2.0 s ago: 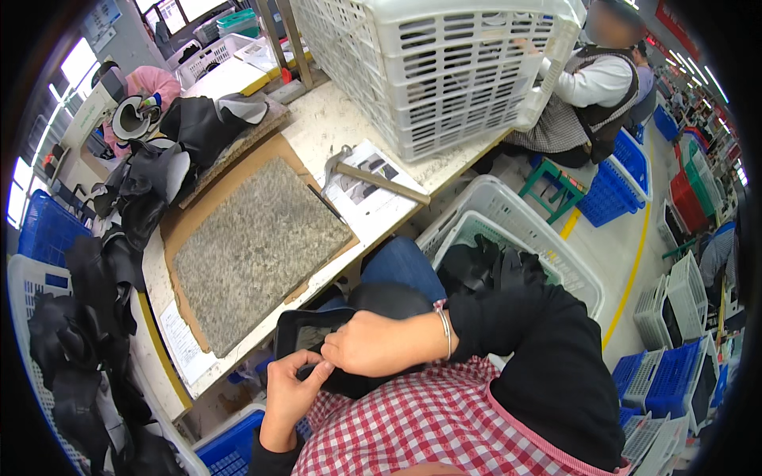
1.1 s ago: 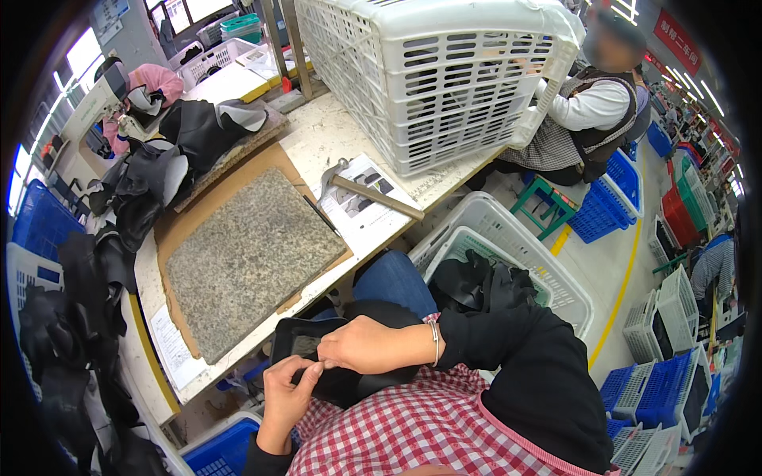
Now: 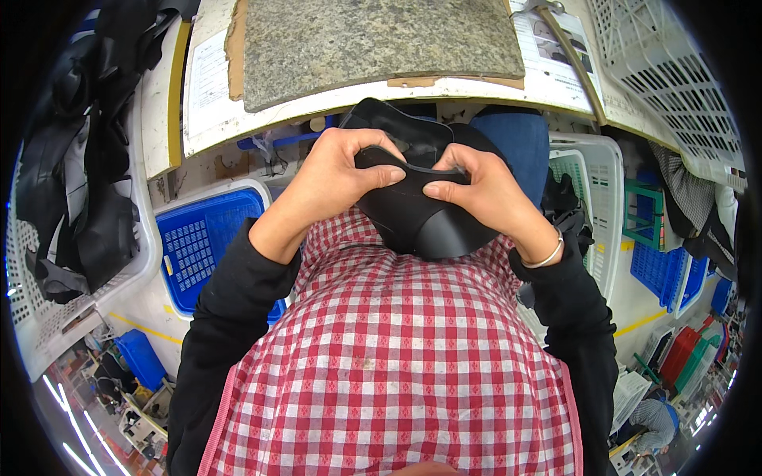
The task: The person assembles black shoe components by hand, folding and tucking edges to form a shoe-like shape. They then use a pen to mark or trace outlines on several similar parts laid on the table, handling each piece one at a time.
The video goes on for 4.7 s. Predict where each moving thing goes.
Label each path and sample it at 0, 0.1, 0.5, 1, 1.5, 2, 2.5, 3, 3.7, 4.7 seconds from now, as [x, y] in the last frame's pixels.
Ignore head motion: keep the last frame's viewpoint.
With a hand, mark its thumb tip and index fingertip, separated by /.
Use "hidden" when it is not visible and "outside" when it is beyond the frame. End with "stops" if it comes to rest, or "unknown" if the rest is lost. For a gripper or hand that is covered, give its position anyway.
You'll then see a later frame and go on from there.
black leather shoe upper with folded edge: [417, 190] [416, 191] [418, 187] [427, 196] [433, 201] [438, 199] [442, 204] [451, 199] [442, 194] [427, 189]
left hand: [401, 177]/[401, 169] [401, 175]/[400, 166] [381, 181]/[382, 162] [409, 190]/[398, 172] [419, 200]/[398, 173] [422, 201]/[397, 183] [423, 210]/[415, 188] [421, 206]/[418, 183] [396, 167]/[402, 145] [412, 163]/[424, 161]
right hand: [423, 189]/[437, 175] [430, 188]/[445, 178] [448, 184]/[455, 182] [422, 195]/[456, 186] [424, 160]/[402, 177] [425, 152]/[412, 160] [442, 128]/[427, 168] [453, 189]/[447, 176] [455, 195]/[444, 180] [430, 189]/[430, 182]

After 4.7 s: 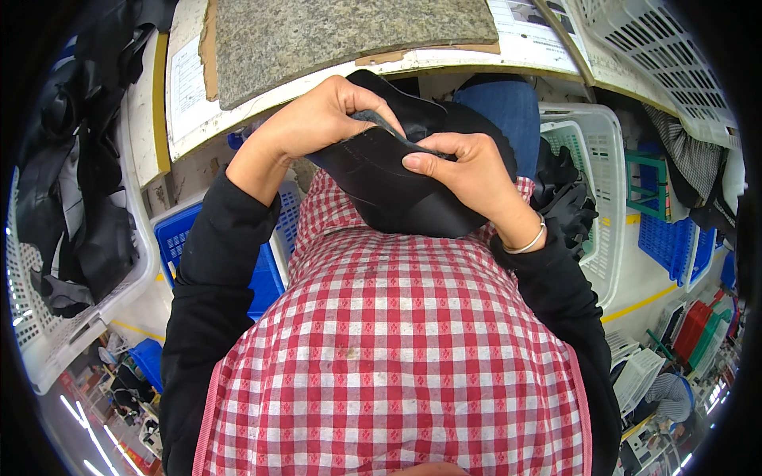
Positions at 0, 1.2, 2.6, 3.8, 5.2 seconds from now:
black leather shoe upper with folded edge: [405, 164] [383, 164] [394, 170] [392, 169] outside
claw hammer with wooden handle: [562, 33] [562, 33] [562, 33] [562, 33] outside
left hand: [385, 138]/[397, 135] [369, 139]/[379, 140] [380, 161]/[381, 139] [383, 158]/[374, 155] [232, 12]/outside
right hand: [407, 163]/[408, 157] [390, 165]/[396, 157] [401, 148]/[393, 146] [394, 140]/[407, 136] [555, 22]/outside

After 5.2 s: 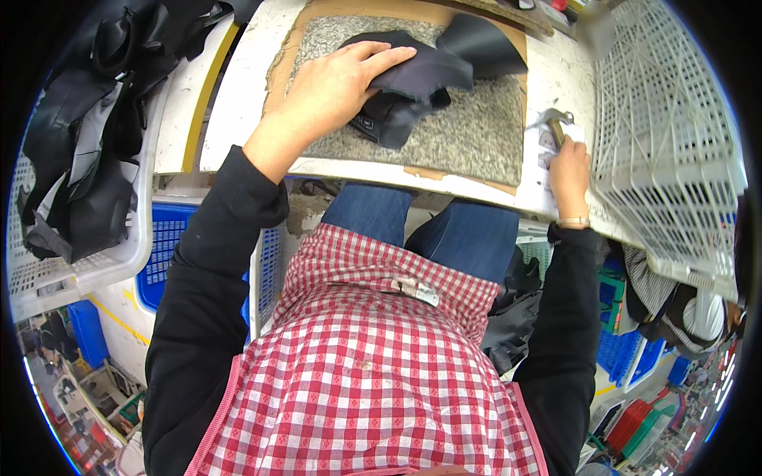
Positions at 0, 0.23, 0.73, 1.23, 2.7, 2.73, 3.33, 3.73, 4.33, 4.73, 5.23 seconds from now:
black leather shoe upper with folded edge: [423, 77] [412, 59] [424, 53] [432, 59] [455, 76] [448, 77] [419, 82] [425, 76] outside outside outside
claw hammer with wooden handle: [560, 138] [583, 139] [460, 93] [465, 101] [478, 137] [478, 137] [520, 102] [457, 146] [546, 165] [589, 168] [578, 142]
left hand: [360, 71]/[408, 47] [360, 60]/[384, 37] [387, 50]/[389, 47] [389, 58]/[395, 41] [429, 83]/[481, 63] [422, 93]/[471, 62] [411, 96]/[413, 54] [410, 111]/[413, 55] outside outside outside
right hand: [561, 155]/[566, 133] [572, 150]/[572, 149] [443, 108]/[467, 108] [460, 113]/[478, 110] [472, 151]/[487, 153] [474, 150]/[488, 152] [490, 119]/[506, 125] [451, 156]/[464, 149] [536, 169]/[544, 155] [582, 183]/[593, 167] [575, 149]/[586, 136]

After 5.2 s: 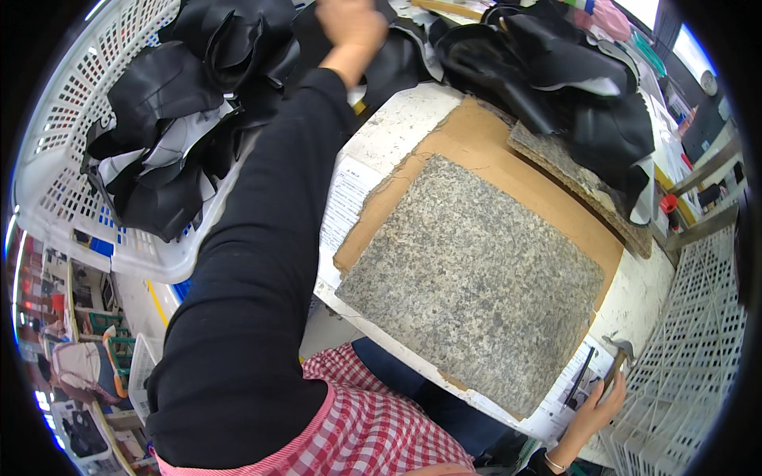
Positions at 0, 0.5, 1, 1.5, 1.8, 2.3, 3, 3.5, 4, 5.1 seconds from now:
black marking pen: [580, 376] [582, 355] [574, 433] [510, 400] [558, 194] [671, 231] [582, 428] [540, 390] [535, 370] [542, 388]
black shoe upper with white lining: [333, 42] [346, 77] [420, 237] [411, 231] [382, 276] [310, 173] stops
black shoe upper with white lining: hidden hidden [515, 187] [515, 187] [489, 144] [557, 244] [578, 291] [528, 293] [548, 260] [617, 279]
left hand: [380, 12]/outside [323, 14]/[327, 4] [417, 229]/[444, 221] [442, 227]/[463, 187] [402, 282]/[414, 256] [386, 212]/[406, 213] [562, 340]/[578, 306] [504, 314]/[517, 288] [540, 269]/[534, 254] [623, 295]/[632, 285]
right hand: [604, 383]/[621, 373] [581, 356]/[588, 345] [590, 409]/[582, 420] [517, 373]/[505, 361] [519, 186]/[555, 191] [647, 228]/[656, 213] [604, 426]/[601, 409] [539, 358]/[535, 358] [521, 329]/[524, 343] [549, 357]/[537, 362]

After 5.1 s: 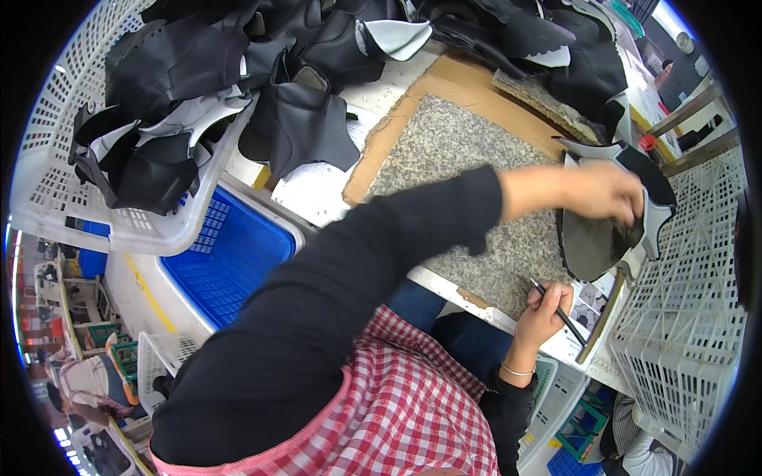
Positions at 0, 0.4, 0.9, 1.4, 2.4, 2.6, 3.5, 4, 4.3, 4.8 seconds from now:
black marking pen: [557, 312] [549, 302] [553, 300] [563, 307] [542, 319] [543, 319] [564, 307] [555, 300] [546, 301] [532, 288]
black shoe upper with white lining: [360, 48] [360, 48] [366, 28] [522, 156] [574, 5] [574, 5] hidden hidden hidden hidden
black shoe upper with white lining: hidden [370, 11] [370, 11] [370, 11] [368, 14] [363, 11] [494, 181] [494, 171] [496, 170] [502, 191]
left hand: [621, 220]/[628, 211] [454, 56]/[457, 14] outside [481, 182]/[503, 174] outside outside [447, 249]/[458, 242] [458, 233]/[481, 205] [491, 200]/[488, 184] [515, 238]/[507, 221]
right hand: [557, 284]/[546, 291] [537, 272]/[531, 280] [536, 269]/[531, 278] [563, 278]/[556, 271] [529, 294]/[526, 296] [531, 292]/[527, 295] [573, 285]/[562, 267] [555, 275]/[546, 265] [528, 269]/[532, 271] [503, 259]/[510, 274]

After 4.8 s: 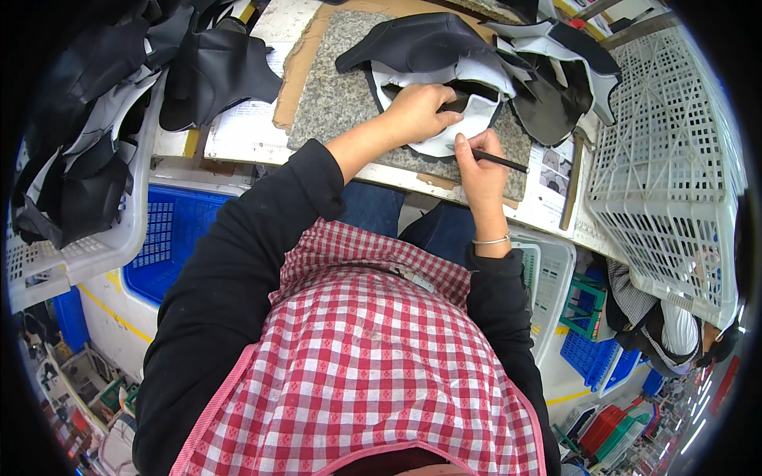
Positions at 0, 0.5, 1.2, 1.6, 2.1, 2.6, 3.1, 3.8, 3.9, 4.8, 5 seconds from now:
black marking pen: [493, 159] [489, 159] [510, 174] [461, 155] [493, 92] [526, 165] [461, 134] [454, 132] [471, 137] [482, 167] [473, 169]
black shoe upper with white lining: [218, 77] [218, 77] [218, 77] [216, 69] [216, 52] [402, 60] [402, 63] [407, 64] [403, 65] [555, 61] [555, 61]
black shoe upper with white lining: [435, 77] [435, 76] [511, 54] [466, 68] [542, 65] [524, 75] stops
left hand: [460, 117]/[447, 104] [458, 119]/[446, 106] [591, 62]/[575, 16] [183, 124]/[176, 100] [188, 87]/[182, 82] [441, 141]/[445, 110] [415, 95]/[417, 81] [419, 96]/[420, 81] [424, 97]/[420, 79] outside outside
right hand: [455, 138]/[467, 152] [457, 142]/[468, 154] [479, 149]/[485, 159] [423, 144]/[413, 135] [478, 74]/[474, 66] [538, 149]/[504, 138] [415, 121]/[431, 129] [412, 124]/[426, 135] [423, 124]/[434, 138] [443, 152]/[455, 160] [428, 165]/[443, 170]

